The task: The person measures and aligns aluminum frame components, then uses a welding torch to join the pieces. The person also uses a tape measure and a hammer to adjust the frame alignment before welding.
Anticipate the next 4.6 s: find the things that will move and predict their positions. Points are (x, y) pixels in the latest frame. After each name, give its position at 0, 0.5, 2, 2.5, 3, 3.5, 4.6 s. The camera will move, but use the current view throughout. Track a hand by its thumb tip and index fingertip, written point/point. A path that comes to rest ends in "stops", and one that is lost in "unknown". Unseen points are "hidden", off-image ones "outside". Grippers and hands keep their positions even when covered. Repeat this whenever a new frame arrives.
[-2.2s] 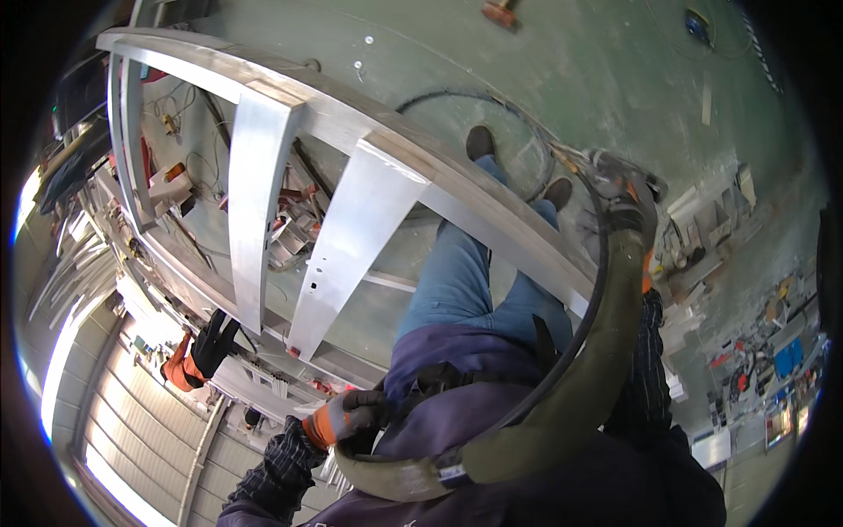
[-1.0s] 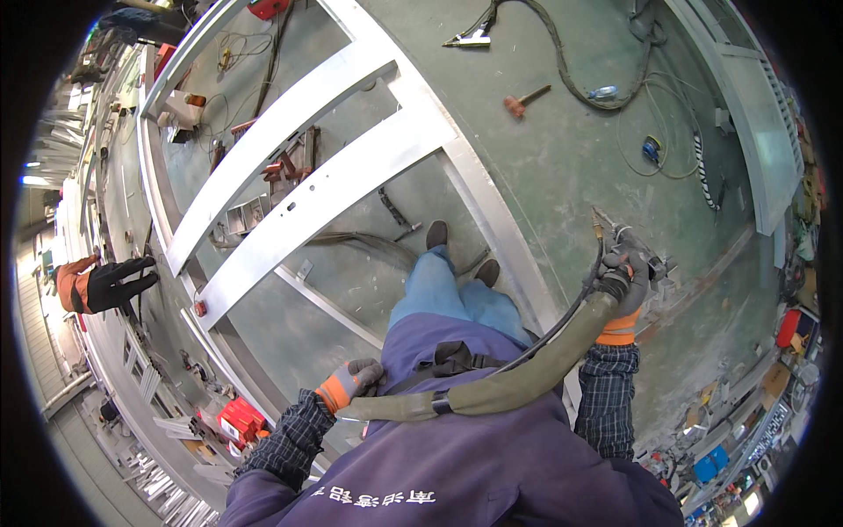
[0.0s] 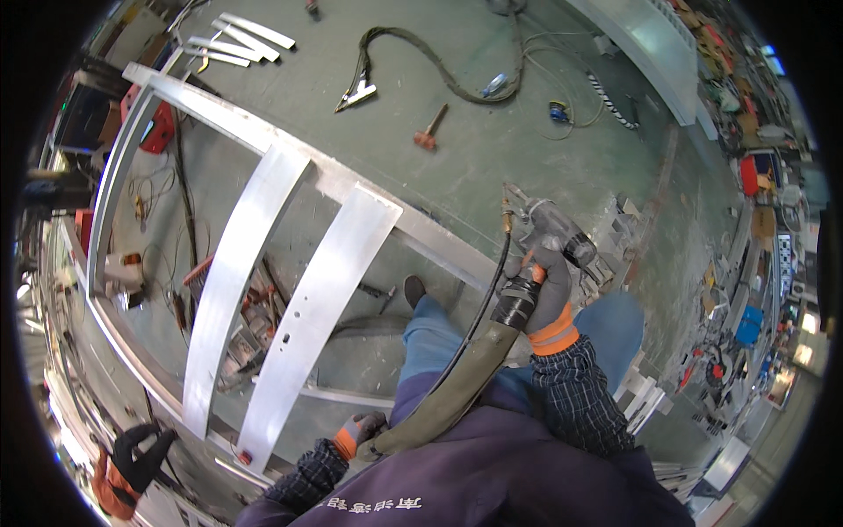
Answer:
welding torch with sleeved hose: (545, 235) (421, 190) (437, 417) (472, 355) (499, 300) (488, 292) hidden
left hand: (380, 424)/(385, 424) (381, 387)/(397, 387) (536, 345)/(527, 351) (587, 349)/(580, 349) (559, 297)/(556, 327) (555, 326)/(542, 350) (445, 279)/(439, 290)
right hand: (542, 251)/(528, 259) (420, 226)/(412, 240) (481, 3)/(488, 6) (418, 14)/(426, 17) (524, 49)/(525, 50) (503, 81)/(508, 82) (435, 236)/(433, 239)

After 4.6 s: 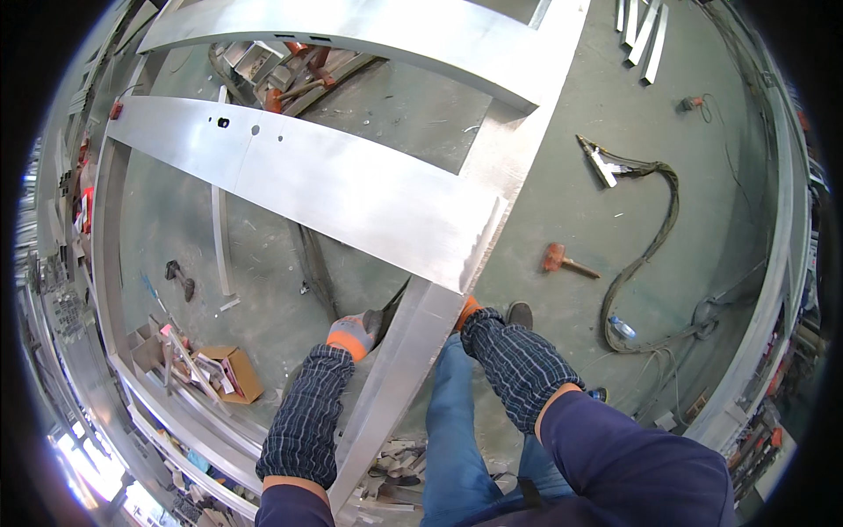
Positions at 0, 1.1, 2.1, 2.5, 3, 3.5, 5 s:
welding torch with sleeved hose: hidden hidden (290, 203) (292, 178) stops
red tape measure: (116, 111) (116, 111) (116, 111) (116, 111) (116, 111) (116, 111) (121, 154)
left hand: (373, 332)/(358, 321) (438, 436)/(427, 420) (427, 493)/(432, 484) outside outside (120, 180)/(108, 180) (122, 163)/(160, 162)
right hand: (432, 302)/(427, 296) (788, 215)/(779, 213) (331, 220)/(354, 188) (357, 96)/(369, 67) (343, 67)/(345, 33) (333, 18)/outside (212, 48)/(236, 4)

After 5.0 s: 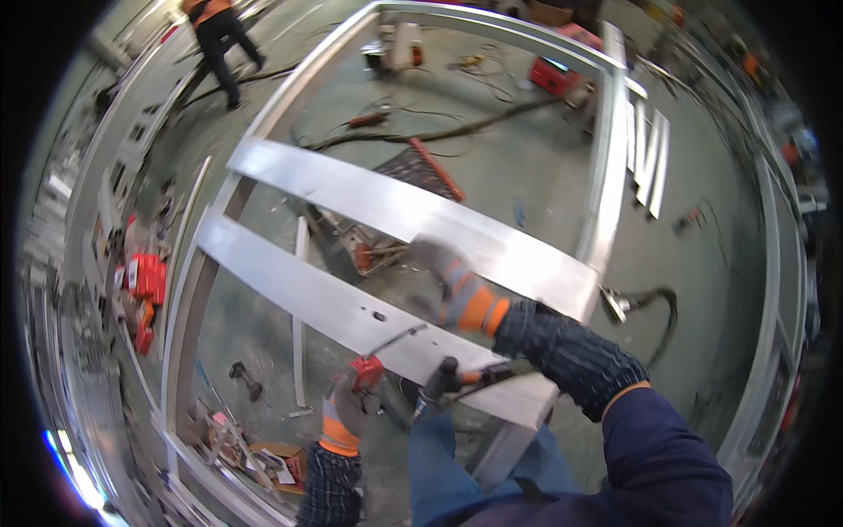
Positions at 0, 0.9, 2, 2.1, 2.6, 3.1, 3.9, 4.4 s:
red tape measure: (366, 373) (601, 458) (619, 450) (609, 420) (521, 197) (480, 160) stops
left hand: (348, 368)/(370, 365) (566, 425)/(558, 424) (476, 171)/(472, 179) (474, 193)/(452, 182) (469, 224)/(444, 206) (470, 227)/(446, 212) stops
right hand: (417, 299)/(418, 252) (579, 470)/(586, 427) (608, 441)/(603, 446) (602, 412)/(597, 418) (512, 182)/(506, 187) (469, 161)/(473, 163) stops

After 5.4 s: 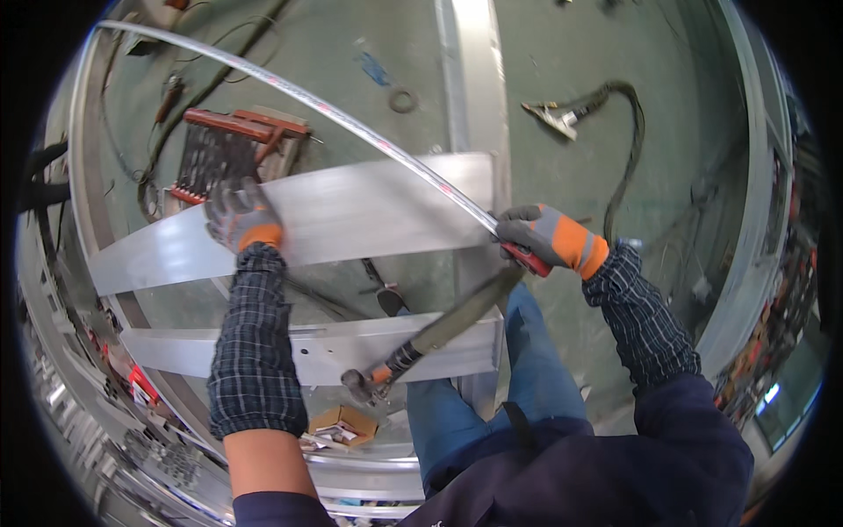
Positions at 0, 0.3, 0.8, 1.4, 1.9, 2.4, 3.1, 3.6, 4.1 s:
red tape measure: (523, 254) (528, 275) (518, 280) (517, 280) (522, 275) (452, 279) (428, 314) (461, 398) (400, 423)
left hand: (251, 183)/(226, 184) (235, 181)/(214, 182) (225, 183)/(203, 184) unknown
right hand: (499, 234)/(491, 241) (518, 267)/(508, 267) (505, 261)/(502, 273) (506, 272)/(500, 269) (502, 252)/(497, 260) (429, 264)/(424, 257) (393, 301)/(391, 292) (446, 398)/(431, 376) (388, 418)/(373, 403)

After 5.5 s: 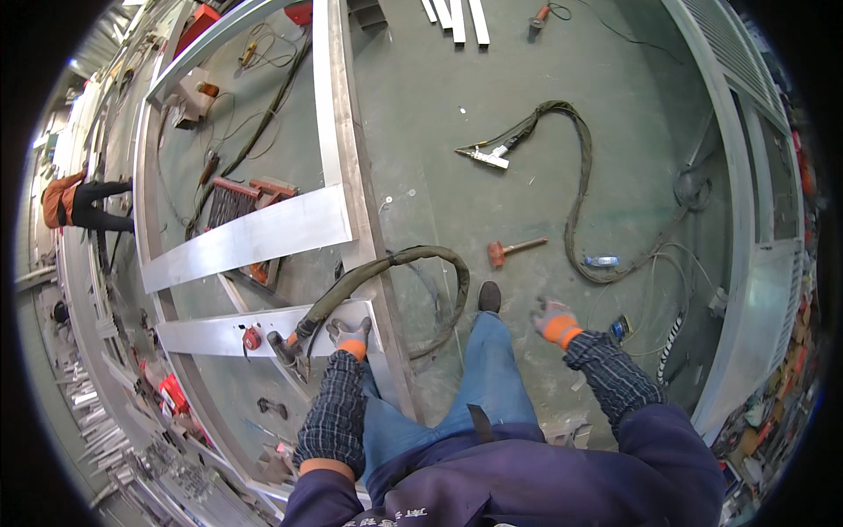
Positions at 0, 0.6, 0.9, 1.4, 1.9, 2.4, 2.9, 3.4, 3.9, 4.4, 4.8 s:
left hand: (371, 319)/(334, 320) (368, 320)/(333, 322) (366, 311)/(340, 321) (354, 302)/(349, 304) (341, 314)/(341, 333) (280, 157)/(277, 170) (252, 8)/(245, 19) outside/(239, 10) (259, 6)/(246, 13) unknown
right hand: (529, 316)/(538, 303) (526, 310)/(530, 303) (544, 313)/(547, 313) (586, 245)/(585, 250) (530, 118)/(532, 130) outside outside outside outside outside outside

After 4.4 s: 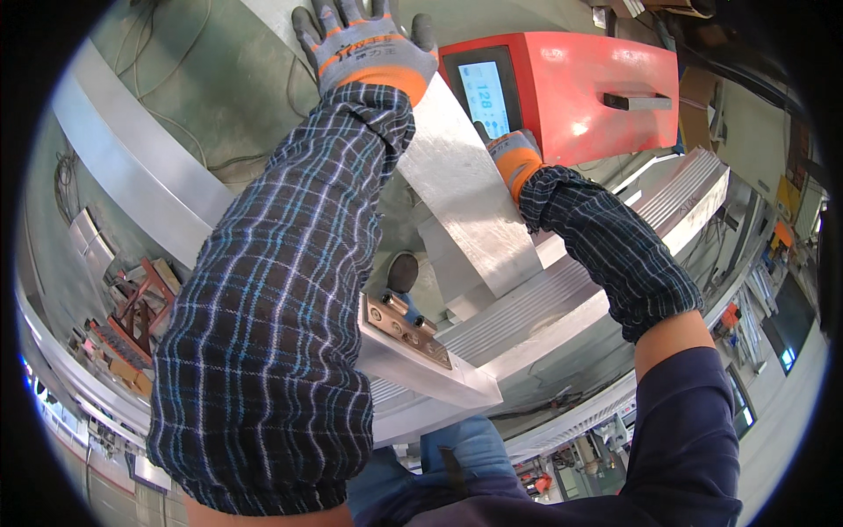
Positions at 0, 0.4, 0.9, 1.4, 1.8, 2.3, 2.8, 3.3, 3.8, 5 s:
right hand: (493, 161)/(496, 157) (483, 141)/(490, 133) (479, 141)/(493, 145) (478, 146)/(492, 151) (491, 154)/(492, 137) (483, 152)/(484, 136) (489, 158)/(495, 159) (490, 151)/(492, 137) (496, 163)/(497, 160) (493, 169)/(496, 168)

